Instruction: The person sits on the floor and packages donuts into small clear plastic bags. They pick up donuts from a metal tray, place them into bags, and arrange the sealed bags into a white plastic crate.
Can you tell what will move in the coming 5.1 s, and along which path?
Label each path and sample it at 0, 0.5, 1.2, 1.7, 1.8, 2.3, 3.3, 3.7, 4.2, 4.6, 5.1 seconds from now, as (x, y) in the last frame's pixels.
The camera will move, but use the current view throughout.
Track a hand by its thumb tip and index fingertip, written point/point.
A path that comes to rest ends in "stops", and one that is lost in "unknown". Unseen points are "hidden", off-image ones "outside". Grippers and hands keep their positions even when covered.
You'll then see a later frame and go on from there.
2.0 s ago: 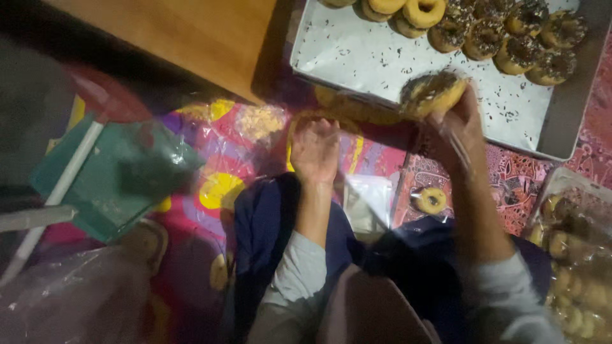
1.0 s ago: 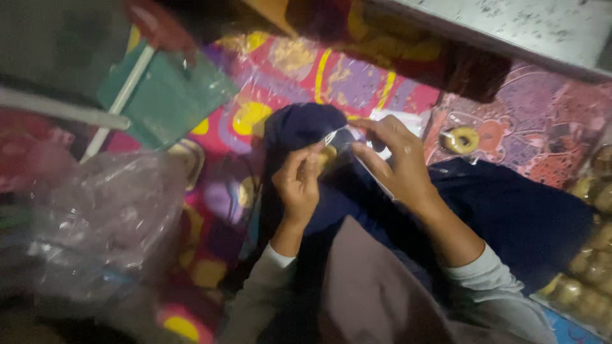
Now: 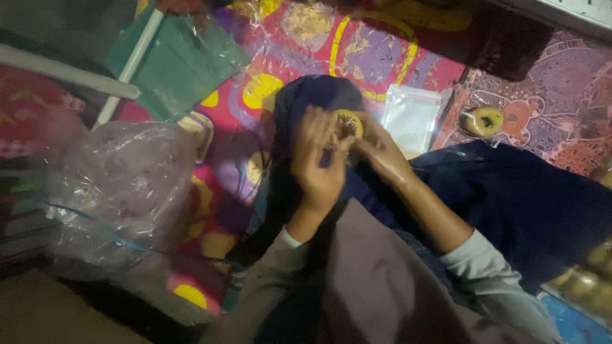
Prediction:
chocolate sprinkle donut: (346, 126) (334, 137) (473, 103) (485, 114) stops
chocolate sprinkle donut: hidden hidden hidden hidden hidden hidden outside (409, 33) (406, 29) (347, 138) (338, 166)
small clear plastic bag: (344, 129) (335, 133) (469, 104) (485, 119) stops
small clear plastic bag: hidden hidden (427, 118) (420, 113) (428, 114) (432, 74) (367, 32) (377, 23) (387, 54) (353, 119) (337, 158)
left hand: (332, 139)/(321, 126) (305, 129)/(312, 131) (426, 103)/(425, 87) (414, 102)/(418, 98) (430, 98)/(433, 94) (426, 55)/(423, 47) (340, 6)/outside (348, 3)/outside (425, 96)/(414, 40) (322, 117)/(329, 111) (322, 136)/(325, 128)
right hand: (352, 150)/(350, 127) (364, 122)/(357, 125) (497, 95)/(488, 100) (466, 75)/(488, 64) (447, 79)/(452, 77) (450, 84)/(457, 65) outside (413, 54)/(431, 13) (401, 57)/(426, 7) (362, 122)/(363, 114) (338, 149)/(326, 118)

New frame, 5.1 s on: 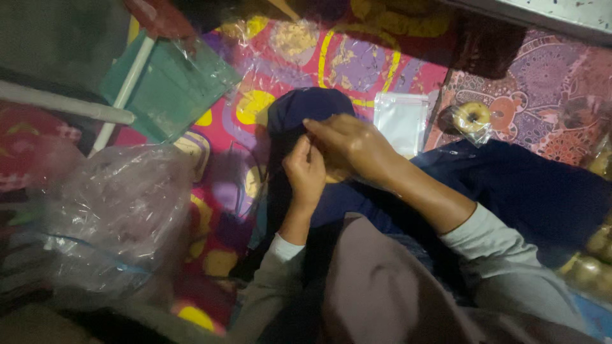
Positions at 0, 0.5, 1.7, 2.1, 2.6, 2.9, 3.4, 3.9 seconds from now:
chocolate sprinkle donut: (334, 170) (346, 140) (333, 148) (331, 167) (331, 167) (331, 167) (319, 161) (398, 120)
small clear plastic bag: (333, 162) (345, 140) (334, 142) (332, 169) (332, 169) (332, 169) (322, 157) (400, 115)
left hand: (316, 143)/(318, 135) (332, 149)/(319, 132) (305, 144)/(305, 159) (305, 162)/(290, 154) (243, 101)/(247, 94) (239, 138)/(229, 131) (327, 165)/(296, 126) (397, 111)/(397, 99)
right hand: (331, 154)/(316, 125) (354, 159)/(349, 133) (362, 141)/(362, 148) (378, 105)/(374, 114) (267, 124)/(254, 99) (341, 85)/(344, 84) (355, 186)/(352, 187) (417, 124)/(419, 110)

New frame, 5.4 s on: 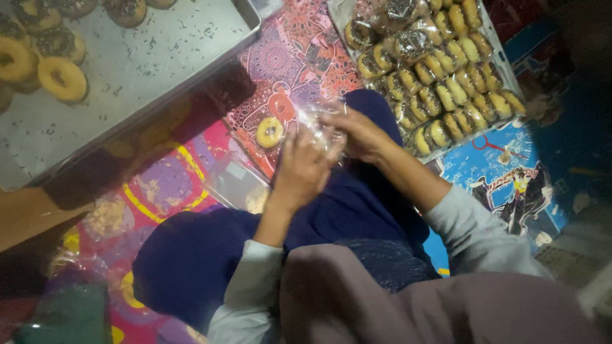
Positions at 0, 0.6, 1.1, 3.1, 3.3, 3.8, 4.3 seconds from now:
chocolate sprinkle donut: (323, 132) (440, 63) hidden hidden hidden hidden hidden
chocolate sprinkle donut: (318, 140) (439, 69) hidden hidden hidden hidden hidden
bagged donut: (270, 132) (269, 119) (270, 124) hidden hidden hidden hidden
small clear plastic bag: (323, 128) (438, 61) hidden hidden hidden hidden hidden
small clear plastic bag: (318, 140) (439, 70) hidden hidden hidden hidden hidden
small clear plastic bag: hidden hidden hidden (224, 188) (226, 173) (191, 181) (127, 182)
left hand: (323, 162)/(333, 136) (284, 138)/(273, 103) (282, 123)/(270, 98) (204, 190)/(203, 185) (215, 181)/(214, 179) (181, 182)/(162, 175) (119, 179)/(104, 163)
right hand: (329, 112)/(315, 106) (425, 72)/(468, 35) (419, 82)/(470, 48) (340, 67)/(347, 29) (226, 156)/(224, 110) (208, 193)/(194, 172) (147, 194)/(128, 185)

